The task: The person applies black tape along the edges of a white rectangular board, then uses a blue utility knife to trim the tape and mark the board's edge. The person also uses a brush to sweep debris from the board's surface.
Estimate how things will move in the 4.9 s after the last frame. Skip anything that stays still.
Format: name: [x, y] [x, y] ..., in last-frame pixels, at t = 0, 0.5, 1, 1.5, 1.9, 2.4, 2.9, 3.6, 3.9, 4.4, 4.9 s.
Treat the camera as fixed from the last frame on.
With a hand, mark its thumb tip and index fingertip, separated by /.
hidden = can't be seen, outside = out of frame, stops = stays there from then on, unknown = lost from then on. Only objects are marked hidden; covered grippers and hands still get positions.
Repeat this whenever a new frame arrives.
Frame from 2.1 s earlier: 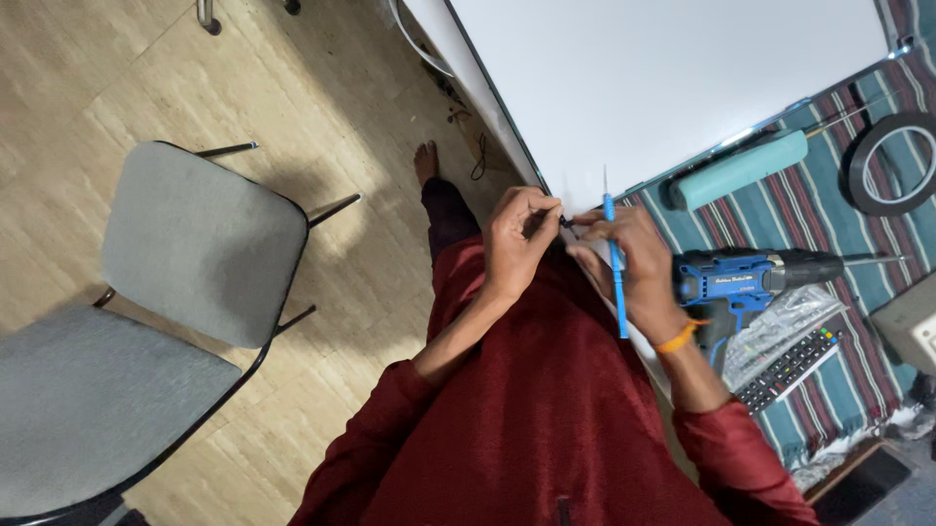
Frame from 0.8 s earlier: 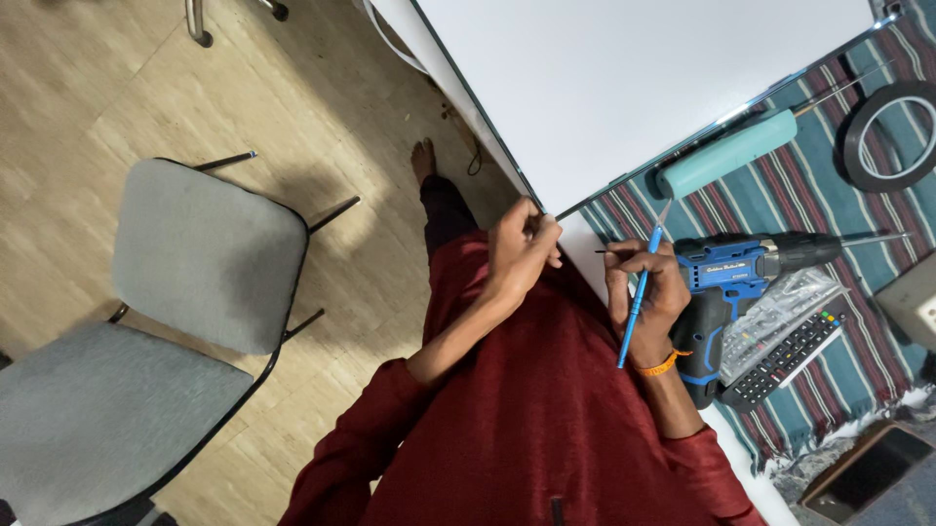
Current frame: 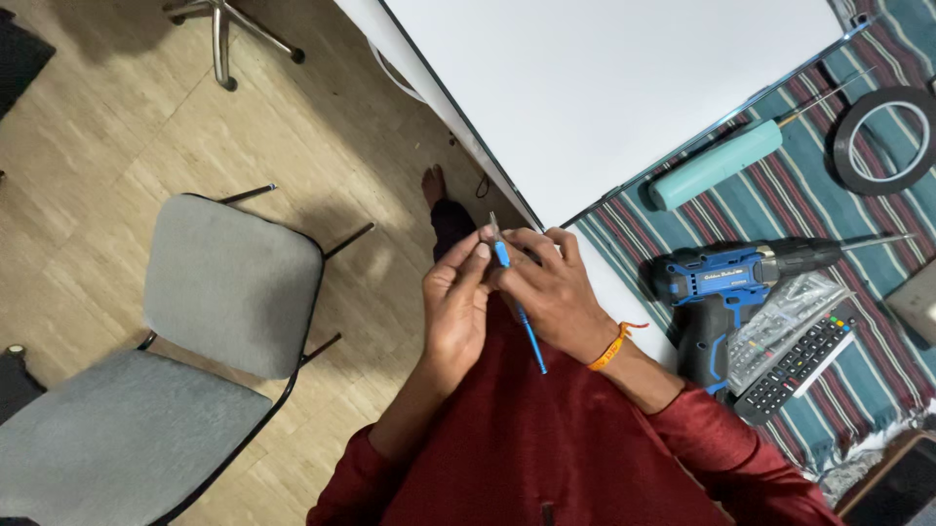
blue utility knife: [518, 300] [596, 256] [645, 196] [535, 158] [551, 203] [564, 205] [590, 187] [565, 207] [725, 164] [706, 182] [739, 246]
left hand: [479, 249]/[492, 230] [465, 226]/[465, 257] [497, 205]/[510, 212] [483, 191]/[497, 201] [479, 189]/[495, 200] [481, 193]/[497, 203] [481, 191]/[499, 200] [481, 189]/[492, 204] [483, 205]/[493, 198] [462, 192]/[459, 210] [502, 203]/[504, 198]
right hand: [499, 281]/[502, 276] [603, 282]/[581, 227] [632, 194]/[641, 176] [514, 163]/[520, 153] [537, 207]/[540, 198] [550, 210]/[554, 197] [571, 194]/[579, 183] [552, 212]/[551, 200] [714, 160]/[729, 157] [692, 178]/[705, 181] [729, 238]/[738, 246]

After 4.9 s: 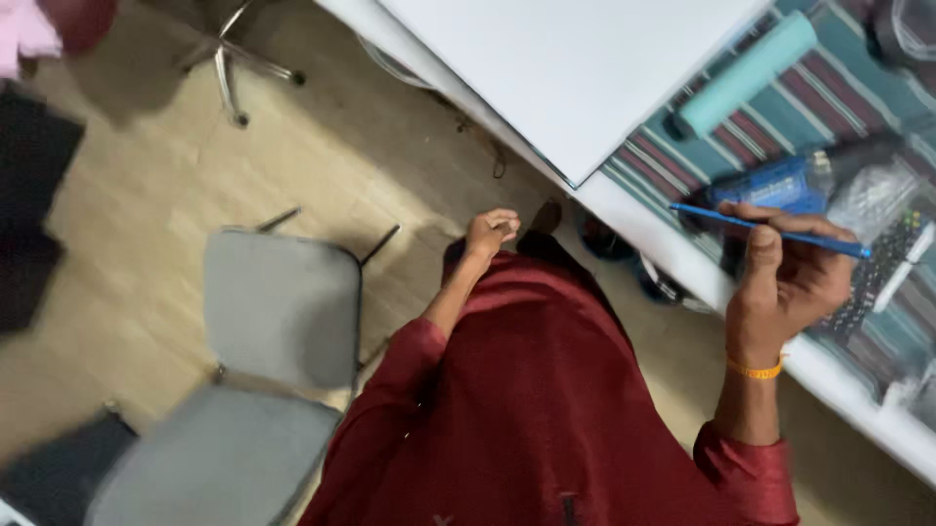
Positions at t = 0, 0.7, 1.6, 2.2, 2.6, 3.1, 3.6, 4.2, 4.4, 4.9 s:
blue utility knife: [778, 232] [739, 326] outside outside outside outside outside outside outside outside
left hand: [522, 213]/[524, 208] [516, 199]/[527, 208] outside outside outside outside outside outside outside outside
right hand: [765, 227]/[777, 232] [739, 313]/[764, 306] outside outside outside outside outside outside outside outside

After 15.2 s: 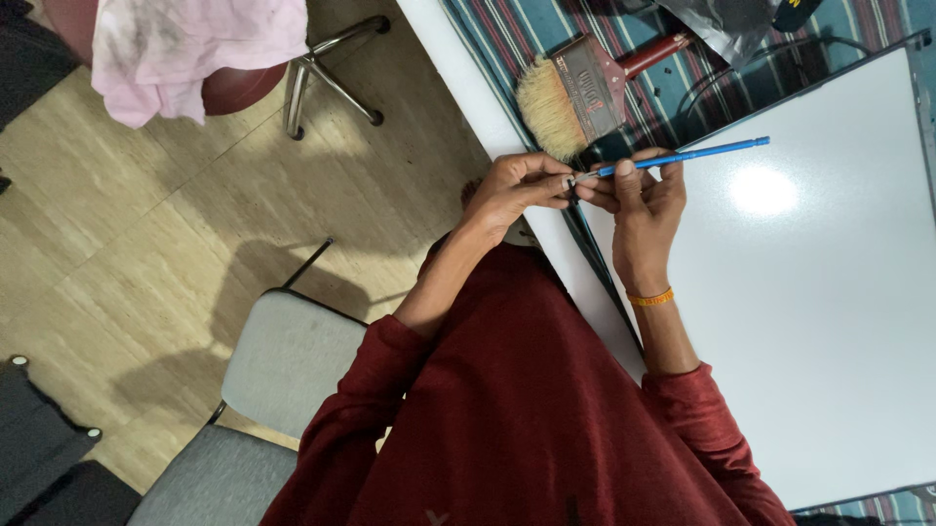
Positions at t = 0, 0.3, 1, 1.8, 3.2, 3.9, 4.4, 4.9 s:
blue utility knife: [674, 158] [673, 157] [674, 156] [676, 155] [678, 156] [679, 154] [675, 150] [700, 174]
right hand: [624, 158]/[629, 157] [623, 159]/[628, 158] [624, 157]/[630, 156] [623, 156]/[631, 154] [628, 155]/[633, 154] [627, 161]/[633, 155] [620, 165]/[631, 159] [645, 184]/[648, 182]

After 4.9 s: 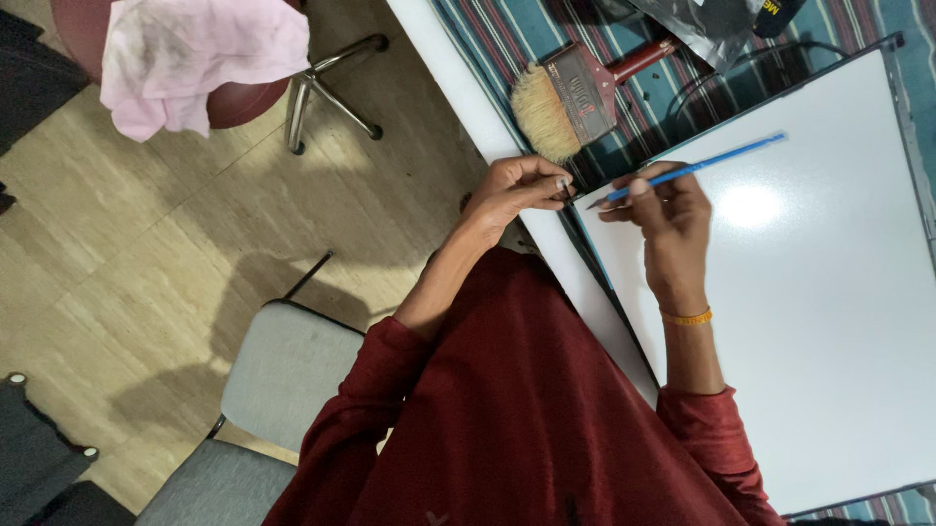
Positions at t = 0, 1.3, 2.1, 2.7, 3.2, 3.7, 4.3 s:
blue utility knife: [687, 169] [595, 217] [599, 237] [595, 238] [618, 241] [679, 187] [665, 194]
left hand: [561, 179]/[567, 177] [557, 187]/[565, 185] [529, 177]/[549, 158] [558, 185]/[557, 208] [570, 198]/[570, 204] stops
right hand: [634, 181]/[638, 179] [574, 204]/[586, 204] [582, 223]/[592, 227] [577, 228]/[586, 226] [589, 224]/[599, 214] [632, 186]/[634, 184] [622, 193]/[629, 183]

